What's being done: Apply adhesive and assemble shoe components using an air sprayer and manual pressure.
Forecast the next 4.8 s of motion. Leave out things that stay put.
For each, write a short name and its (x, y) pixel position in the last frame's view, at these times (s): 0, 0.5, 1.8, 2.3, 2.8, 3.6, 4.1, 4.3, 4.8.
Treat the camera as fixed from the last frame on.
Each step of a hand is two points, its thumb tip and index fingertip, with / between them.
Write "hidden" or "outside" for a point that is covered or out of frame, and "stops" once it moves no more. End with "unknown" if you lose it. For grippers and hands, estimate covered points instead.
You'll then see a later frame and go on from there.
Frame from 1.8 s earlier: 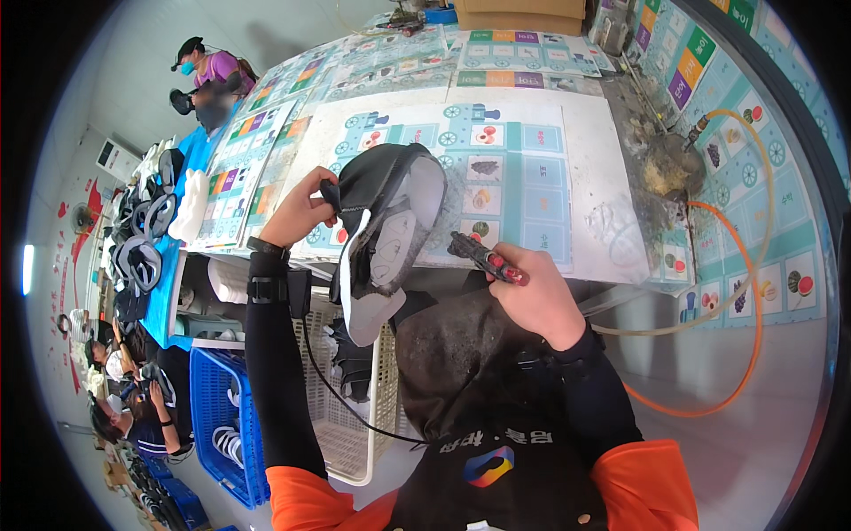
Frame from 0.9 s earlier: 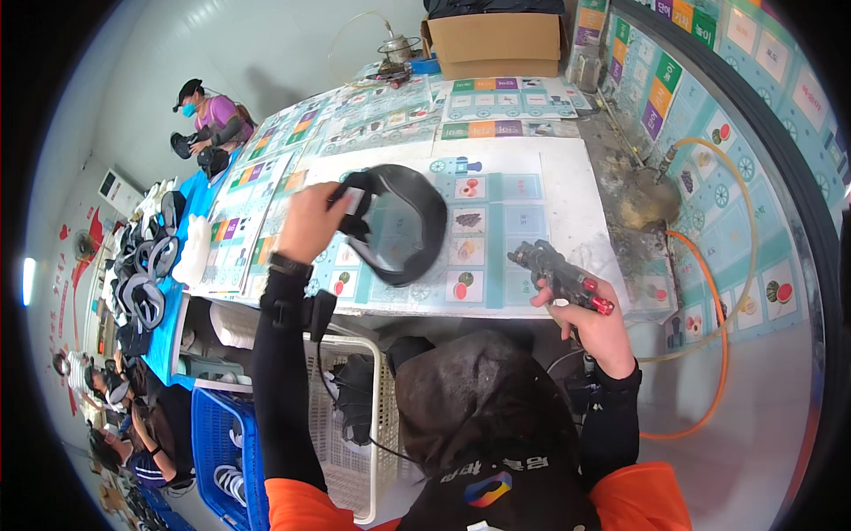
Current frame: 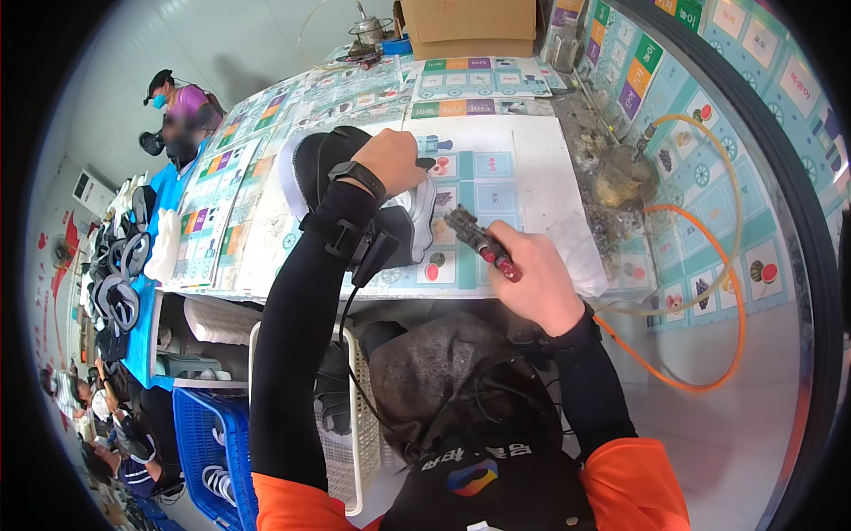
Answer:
black shoe upper with gray lining: (348, 179) (345, 189) (357, 189) (347, 225) (351, 238) (334, 216) (366, 262) (362, 278) (357, 237)
black and red adhesive spray gun: (481, 242) (478, 252) (483, 246) (469, 262) (465, 276) (514, 220) (540, 234) (540, 234) (518, 224)
left hand: (416, 169)/(405, 161) (412, 172)/(399, 169) (412, 223)/(403, 211) (391, 270)/(382, 255) (391, 287)/(382, 274) (304, 233)/(299, 224) (294, 295)/(289, 274) (287, 306)/(282, 288) (264, 230)/(274, 225)
right hand: (499, 264)/(494, 245) (500, 269)/(493, 256) (495, 263)/(495, 255) (481, 274)/(480, 271) (478, 293)/(476, 283) (525, 242)/(530, 227) (403, 241)/(422, 211) (416, 213)/(421, 221) (513, 231)/(524, 197)

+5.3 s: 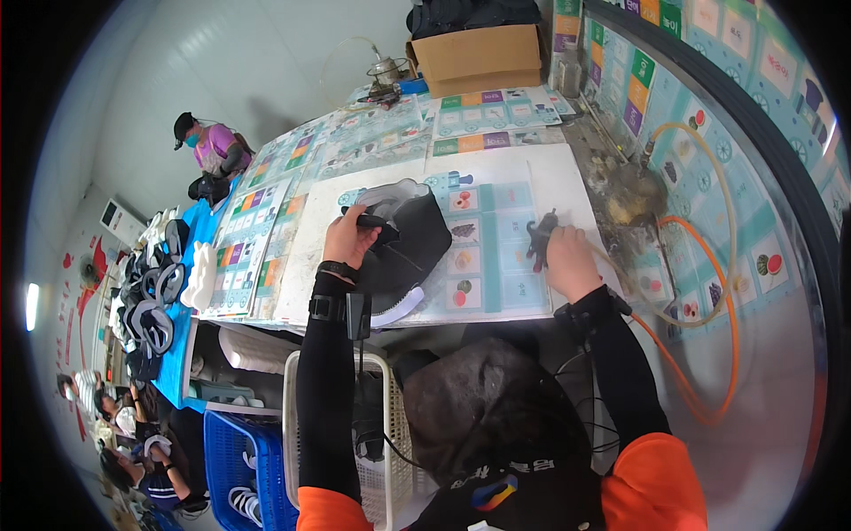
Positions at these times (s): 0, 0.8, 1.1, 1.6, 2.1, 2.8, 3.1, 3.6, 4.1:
black shoe upper with gray lining: (399, 246) (400, 248) (398, 248) (383, 245) (395, 230) (377, 226) (395, 233) (394, 234) (394, 216)
black and red adhesive spray gun: (543, 240) (506, 273) (501, 288) (511, 289) (501, 297) (507, 295) (490, 316) (485, 321) (501, 295)
left hand: (361, 204)/(365, 212) (359, 209)/(363, 213) (359, 209)/(362, 213) (341, 210)/(344, 209) (367, 193)/(368, 195) (348, 194)/(348, 180) (367, 196)/(366, 180) (368, 196)/(369, 179) (360, 179)/(368, 165)
right hand: (558, 259)/(558, 240) (508, 292)/(508, 281) (508, 304)/(508, 297) (517, 312)/(514, 303) (500, 314)/(506, 307) (507, 319)/(506, 302) (498, 335)/(498, 320) (493, 338)/(491, 324) (504, 318)/(502, 297)

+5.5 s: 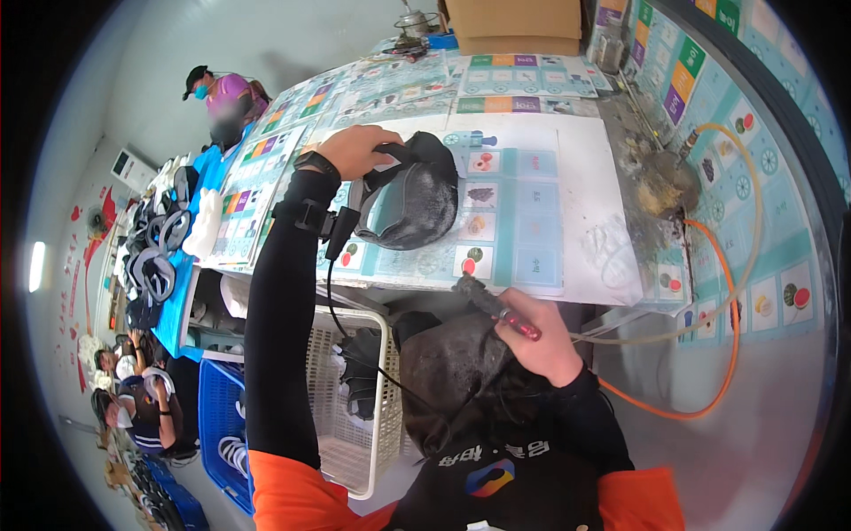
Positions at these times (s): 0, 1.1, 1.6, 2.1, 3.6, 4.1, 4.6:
black shoe upper with gray lining: (412, 194) (304, 394) (338, 419) (339, 416) (349, 410) stops
left hand: (386, 158)/(395, 141) (271, 406)/(273, 398) (319, 436)/(321, 434) (320, 430)/(322, 430) (328, 421)/(331, 424) stops

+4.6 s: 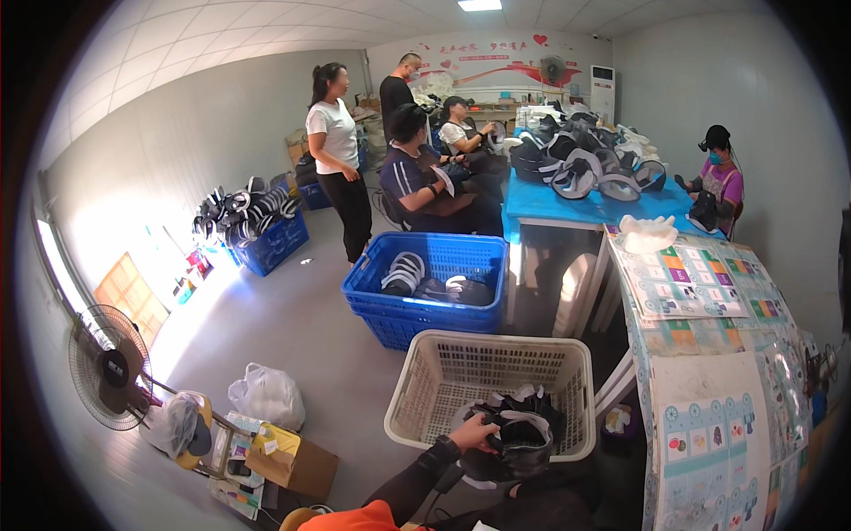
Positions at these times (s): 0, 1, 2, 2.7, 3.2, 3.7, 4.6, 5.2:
black shoe upper with gray lining: (513, 446) (513, 448) (513, 447) (514, 448) (515, 451) (518, 452) hidden (639, 154)
left hand: (498, 424)/(494, 420) (499, 425)/(492, 422) (498, 424)/(493, 420) (499, 433)/(498, 423) (502, 426)/(497, 422) (505, 426)/(500, 423) (561, 269)/(565, 259) (467, 442)/(467, 427)
right hand: outside outside (681, 523)/(737, 515) (688, 505)/(742, 497) (658, 511)/(722, 499) (653, 516)/(715, 510) outside/(658, 530) outside

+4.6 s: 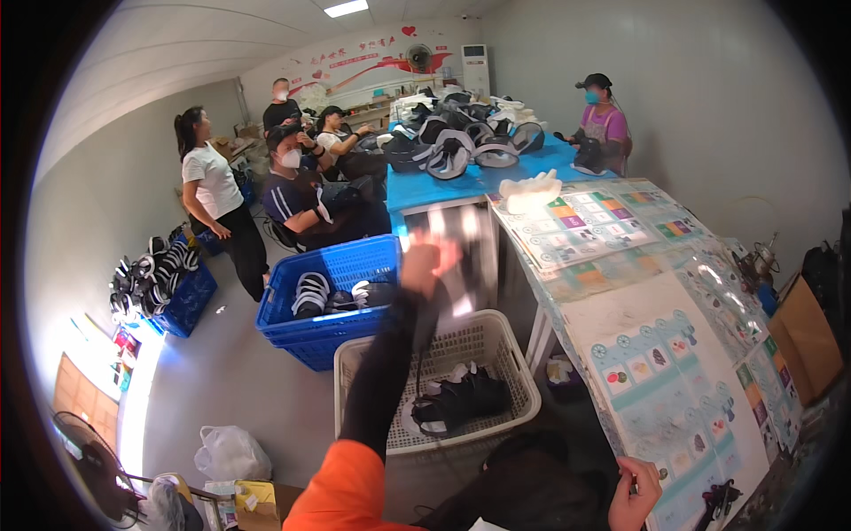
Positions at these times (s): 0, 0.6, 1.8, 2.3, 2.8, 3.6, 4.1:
left hand: (440, 247)/(443, 236) (414, 435)/(409, 421) (429, 491)/(427, 492) (423, 454)/(418, 444) (430, 452)/(424, 443) (435, 446)/(427, 441) (489, 434)/(509, 402)
right hand: (631, 471)/(626, 461) (621, 477)/(618, 465) outside/(624, 517) (579, 441)/(585, 414) (587, 379)/(502, 359) (455, 409)/(448, 331) (454, 423)/(470, 391)

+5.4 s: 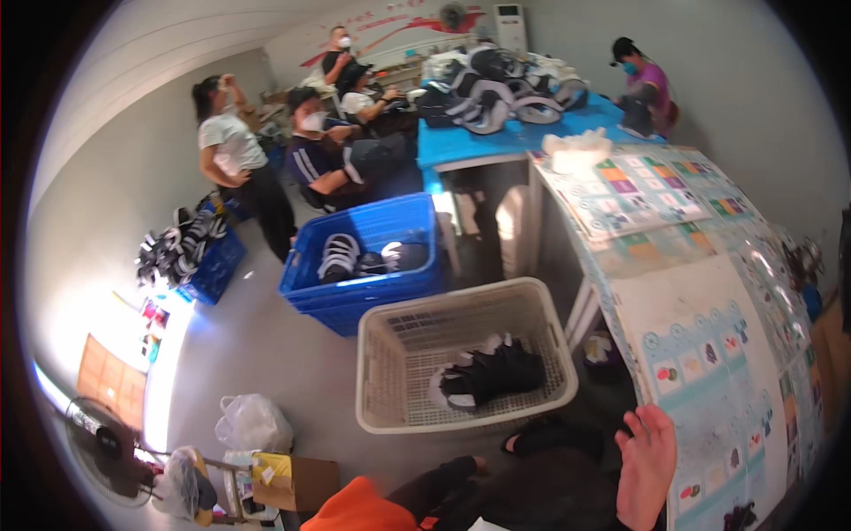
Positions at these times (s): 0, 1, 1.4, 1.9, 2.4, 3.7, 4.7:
left hand: (491, 473)/(474, 474) (478, 444)/(468, 450) (470, 423)/(462, 419) (471, 425)/(449, 419) (472, 424)/(453, 423) (472, 425)/(452, 430) (471, 426)/(454, 421)
right hand: (632, 437)/(648, 402) outside (648, 448)/(659, 418) (693, 455)/(703, 450) (691, 457)/(693, 456) stops

